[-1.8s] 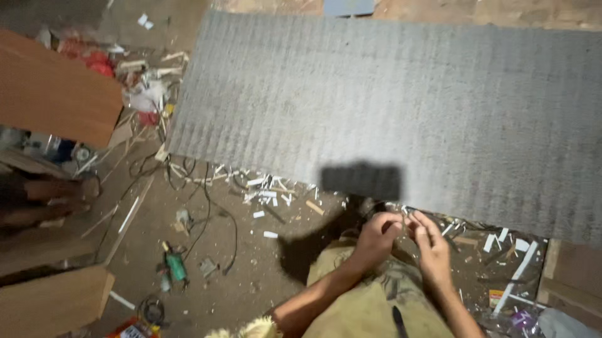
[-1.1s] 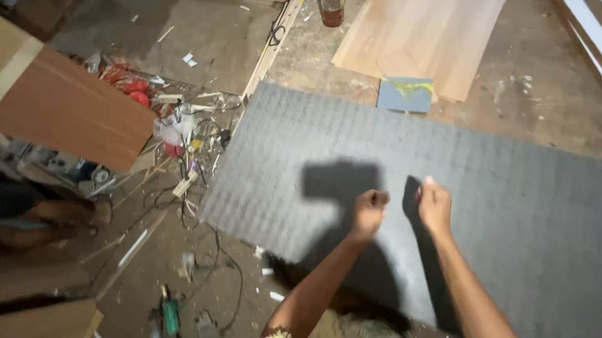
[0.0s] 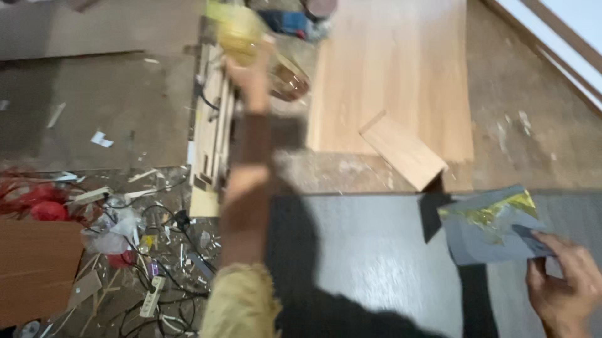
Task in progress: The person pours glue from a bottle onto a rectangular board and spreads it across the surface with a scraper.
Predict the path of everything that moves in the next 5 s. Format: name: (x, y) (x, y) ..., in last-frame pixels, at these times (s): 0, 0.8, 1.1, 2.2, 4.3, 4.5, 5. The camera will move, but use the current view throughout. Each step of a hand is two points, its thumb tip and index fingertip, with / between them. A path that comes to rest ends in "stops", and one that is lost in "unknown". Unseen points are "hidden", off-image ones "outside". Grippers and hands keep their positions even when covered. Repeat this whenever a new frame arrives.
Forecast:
plastic bottle of yellow glue: (259, 54) (371, 251) (352, 246) (549, 247) outside (577, 132) (281, 194)
flat blue-grey scraper: (494, 225) outside (459, 168) outside outside outside outside
left hand: (264, 49)/(225, 52) (467, 305)/(410, 249) (381, 263)/(330, 238) outside outside outside (343, 186)/(345, 183)
right hand: (543, 249)/(536, 230) outside/(582, 329) (452, 164)/(424, 163) outside outside unknown

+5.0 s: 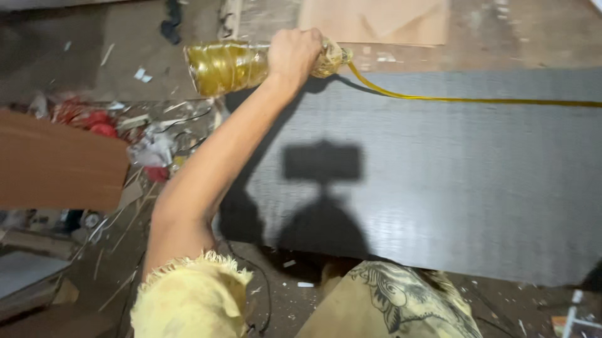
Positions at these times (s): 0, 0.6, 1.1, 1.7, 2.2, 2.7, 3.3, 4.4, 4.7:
plastic bottle of yellow glue: (263, 64) (170, 110) (321, 72) (494, 5) outside outside hidden hidden hidden
flat blue-grey scraper: (540, 277) (439, 129) (433, 46) outside outside outside (445, 121) (304, 79) (257, 79)
large grey rectangular board: (447, 174) (447, 174) (447, 174) (447, 174) (447, 174) (447, 174) (447, 174) (362, 147) (340, 146)
left hand: (305, 43)/(308, 43) (211, 102)/(181, 65) (343, 89)/(332, 26) (543, 10)/outside outside outside (243, 113)/(223, 109) (226, 109)/(228, 112) (226, 110)/(222, 110)

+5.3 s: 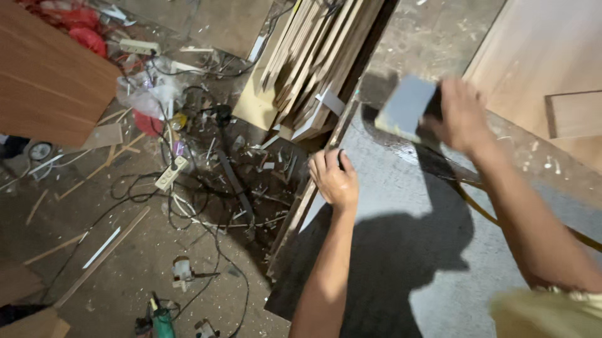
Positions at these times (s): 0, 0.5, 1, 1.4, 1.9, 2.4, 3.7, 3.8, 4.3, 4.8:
flat blue-grey scraper: (411, 109) (356, 101) (346, 113) (391, 82) (397, 95) (434, 140) (537, 153) (564, 161) (591, 179) outside
large grey rectangular board: (470, 272) (461, 265) (454, 253) (454, 262) (485, 288) stops
left hand: (343, 151)/(340, 153) (331, 161)/(327, 152) (329, 170)/(323, 161) (333, 170)/(333, 163) (400, 296)/(403, 236) (414, 306)/(421, 249) outside/(496, 305) outside/(508, 312) outside outside
right hand: (423, 122)/(437, 85) (372, 111)/(378, 86) (366, 110)/(356, 94) (418, 95)/(421, 66) (415, 100)/(422, 80) (448, 147)/(462, 120) (551, 167)/(580, 146) (574, 178)/outside outside outside

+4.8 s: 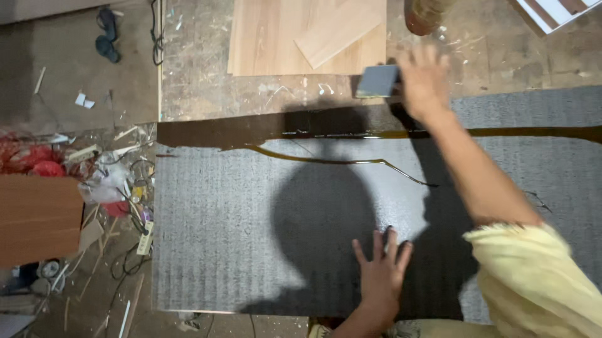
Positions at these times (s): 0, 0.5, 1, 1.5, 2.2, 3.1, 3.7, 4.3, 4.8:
flat blue-grey scraper: (380, 82) (411, 81) (449, 76) (504, 74) (541, 65) outside outside outside outside
left hand: (397, 284)/(410, 248) (410, 282)/(419, 257) (467, 281)/(467, 261) (507, 293)/(508, 265) (549, 281)/(562, 246) outside (583, 288)/outside (570, 289)/outside outside
right hand: (415, 89)/(401, 66) (429, 84)/(436, 56) (470, 79)/(479, 49) (534, 77)/(538, 47) (560, 72)/(576, 37) outside outside outside outside

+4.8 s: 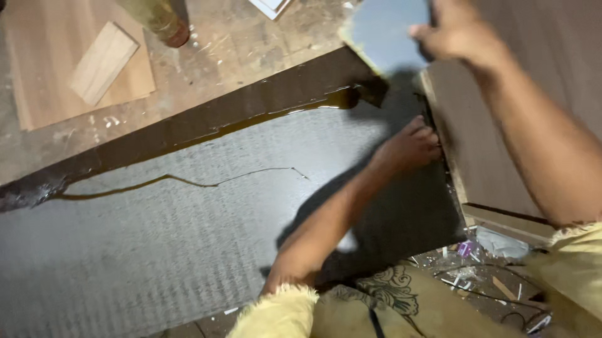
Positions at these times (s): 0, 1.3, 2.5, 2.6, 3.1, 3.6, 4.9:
flat blue-grey scraper: (388, 33) (356, 89) (417, 132) (390, 122) (414, 138) (382, 171) (481, 172)
large grey rectangular board: (230, 216) (220, 215) (193, 221) (195, 222) (197, 209) (194, 211) (188, 209)
left hand: (426, 162)/(434, 153) (411, 175)/(427, 162) (372, 266)/(370, 248) (369, 269)/(366, 252) (364, 261)/(363, 249) (365, 260)/(365, 246) (339, 267)/(343, 253)
right hand: (412, 26)/outside (362, 64)/(361, 77) (438, 119)/(416, 120) (421, 129)/(399, 120) (429, 146)/(407, 143) (409, 177)/(379, 162) (481, 195)/(474, 170)

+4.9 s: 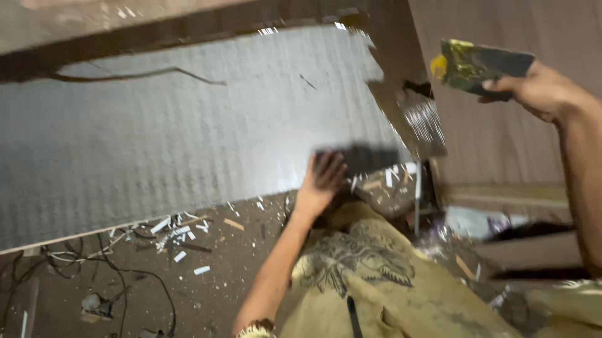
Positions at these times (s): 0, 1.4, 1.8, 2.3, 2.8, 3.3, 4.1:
flat blue-grey scraper: (484, 70) (406, 144) (405, 141) (323, 36) (365, 149) (312, 126) (305, 136)
large grey rectangular board: (198, 111) (219, 119) (210, 111) (230, 109) (198, 122) (195, 118) (184, 120)
left hand: (339, 182)/(345, 165) (338, 180)/(342, 165) (300, 193)/(297, 173) (280, 198)/(276, 181) (278, 195)/(276, 184) (251, 198)/(249, 191) (234, 203)/(235, 193)
right hand: (483, 90)/(477, 73) (423, 153)/(401, 143) (436, 154)/(408, 136) (332, 54)/(318, 40) (382, 163)/(363, 146) (333, 149)/(309, 116) (326, 151)/(305, 128)

